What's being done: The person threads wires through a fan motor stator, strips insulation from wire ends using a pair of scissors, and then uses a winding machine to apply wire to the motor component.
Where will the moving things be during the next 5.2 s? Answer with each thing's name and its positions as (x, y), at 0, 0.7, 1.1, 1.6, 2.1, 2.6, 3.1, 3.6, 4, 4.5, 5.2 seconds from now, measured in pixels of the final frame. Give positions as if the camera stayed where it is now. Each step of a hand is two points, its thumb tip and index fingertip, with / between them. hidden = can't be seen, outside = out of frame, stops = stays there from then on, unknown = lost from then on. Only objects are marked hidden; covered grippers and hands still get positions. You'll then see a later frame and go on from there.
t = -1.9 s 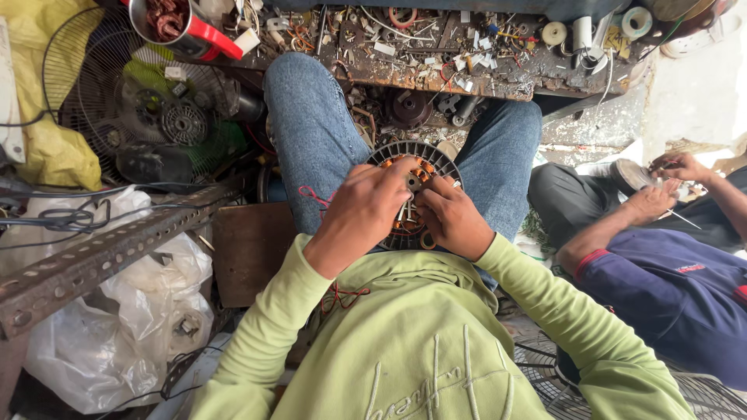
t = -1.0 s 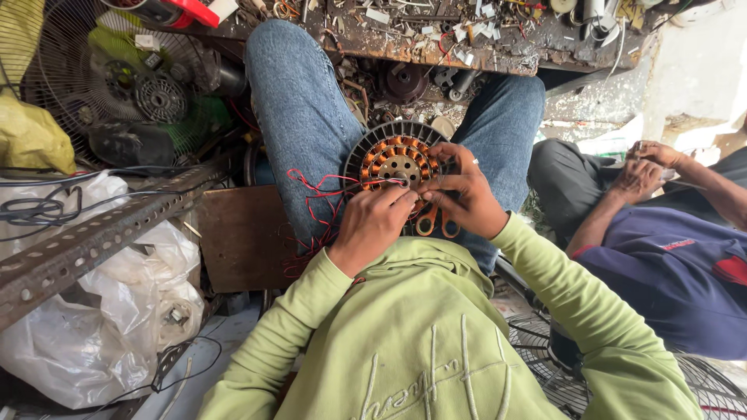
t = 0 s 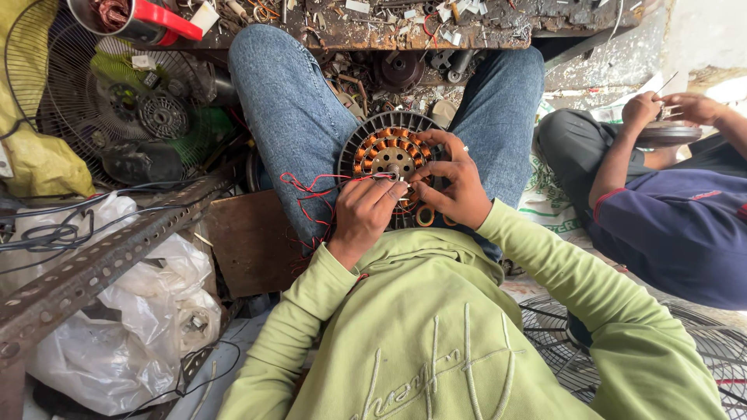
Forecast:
left hand: (397, 191)/(403, 182) (401, 195)/(398, 180) (387, 184)/(389, 177) (381, 185)/(390, 179) (386, 185)/(391, 180) (386, 187)/(391, 183) (389, 184)/(392, 180) (390, 189)/(396, 182) (387, 188)/(394, 184) (399, 200)/(414, 179) (398, 193)/(414, 167)
right hand: (419, 188)/(414, 179) (415, 197)/(413, 173) (396, 193)/(403, 182) (400, 197)/(408, 176) (411, 197)/(408, 178) (405, 197)/(405, 185) (406, 197)/(409, 181) (402, 197)/(404, 183) (408, 194)/(410, 178) (417, 192)/(410, 179) (415, 194)/(413, 181)

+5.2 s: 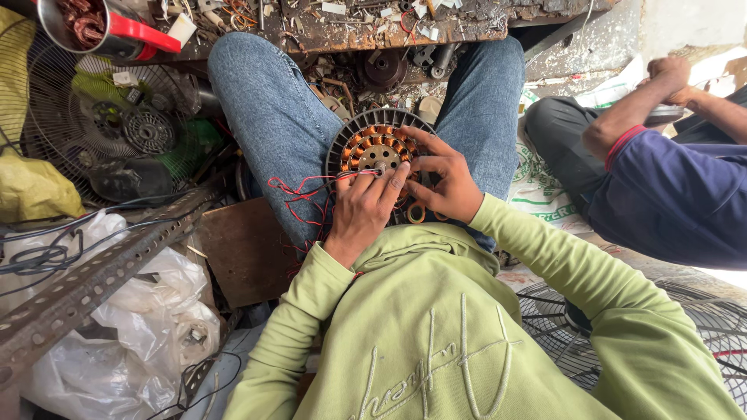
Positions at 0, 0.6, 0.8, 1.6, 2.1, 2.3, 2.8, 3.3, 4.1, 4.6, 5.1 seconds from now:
left hand: (393, 188)/(406, 161) (391, 182)/(393, 167) (392, 181)/(393, 168) (393, 187)/(395, 178) (393, 187)/(395, 176) (383, 187)/(384, 178) (374, 184)/(383, 174) (382, 188)/(388, 181) (376, 178)/(363, 170) (389, 190)/(390, 182) (392, 204)/(396, 195)
right hand: (410, 187)/(406, 175) (407, 189)/(404, 180) (406, 189)/(406, 181) (405, 188)/(404, 176) (405, 187)/(398, 174) (394, 199)/(391, 179) (394, 191)/(396, 178) (396, 192)/(398, 177) (414, 196)/(410, 184) (413, 185)/(415, 180) (422, 189)/(418, 179)

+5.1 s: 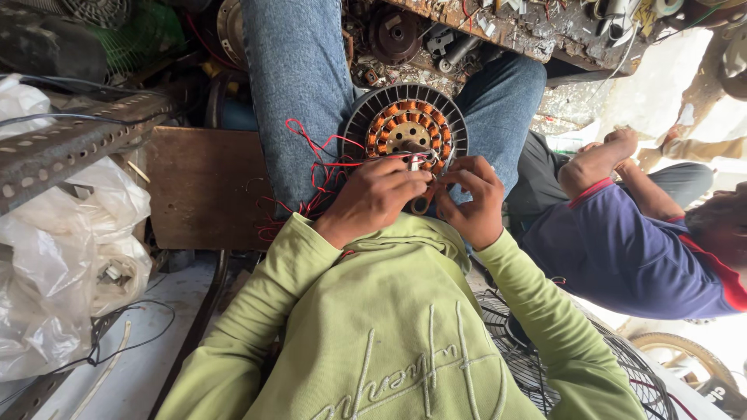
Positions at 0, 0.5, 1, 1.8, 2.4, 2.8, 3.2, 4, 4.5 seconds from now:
left hand: (412, 193)/(422, 186) (404, 190)/(411, 182) (406, 190)/(410, 184) (403, 188)/(408, 182) (406, 189)/(409, 183) (409, 188)/(411, 183) (411, 186)/(413, 177) (422, 177)/(428, 164) (421, 176)/(427, 162)
right hand: (440, 187)/(442, 177) (416, 172)/(428, 160) (423, 168)/(428, 159) (431, 176)/(431, 165) (448, 163)/(446, 157) (427, 164)/(431, 156) (448, 161)/(448, 159) (441, 178)/(439, 172) (451, 155)/(451, 155)

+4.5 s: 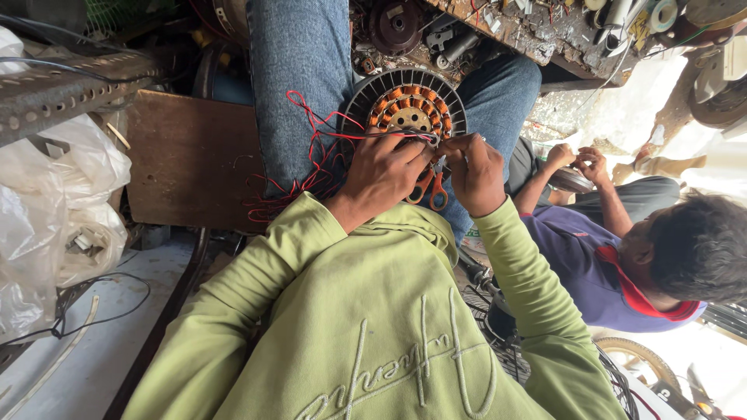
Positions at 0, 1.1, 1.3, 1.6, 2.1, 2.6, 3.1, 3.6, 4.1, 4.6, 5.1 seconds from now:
right hand: (451, 145)/(452, 145) (441, 144)/(446, 138) (437, 152)/(447, 149) (433, 173)/(435, 167) (455, 141)/(464, 126) (441, 165)/(436, 154) (433, 165)/(432, 155) (425, 168)/(439, 150) (433, 169)/(435, 149) (430, 172)/(436, 156) (436, 172)/(439, 170)

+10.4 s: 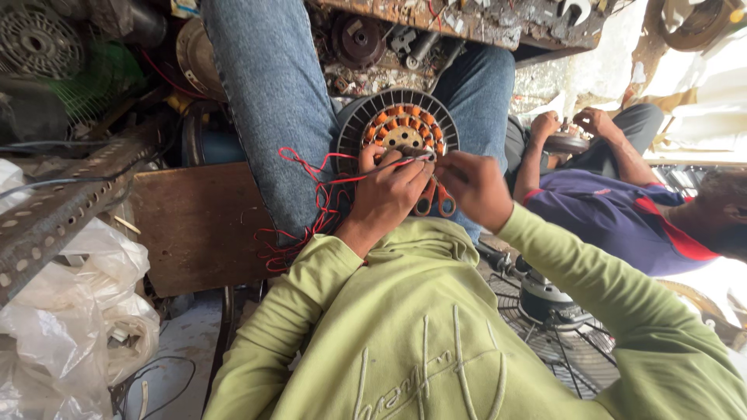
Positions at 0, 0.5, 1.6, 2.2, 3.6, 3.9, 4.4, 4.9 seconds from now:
fan motor stator with copper coils: (402, 142) (401, 142) (405, 144) (411, 149) stops
red and black lead wires: (324, 182) (323, 182) (323, 183) (330, 184) (335, 179) stops
left hand: (426, 178)/(431, 163) (423, 177)/(430, 164) (423, 175)/(430, 163) (428, 176)/(435, 166) (427, 180)/(435, 165) (428, 177)/(438, 167) (425, 185)/(437, 169) (409, 172)/(416, 164)
right hand: (443, 171)/(443, 172) (443, 166)/(443, 178) (445, 171)/(440, 179) (449, 174)/(443, 175) (444, 175)/(448, 172) (444, 174)/(447, 171) (437, 191)/(443, 167) (421, 184)/(428, 174)

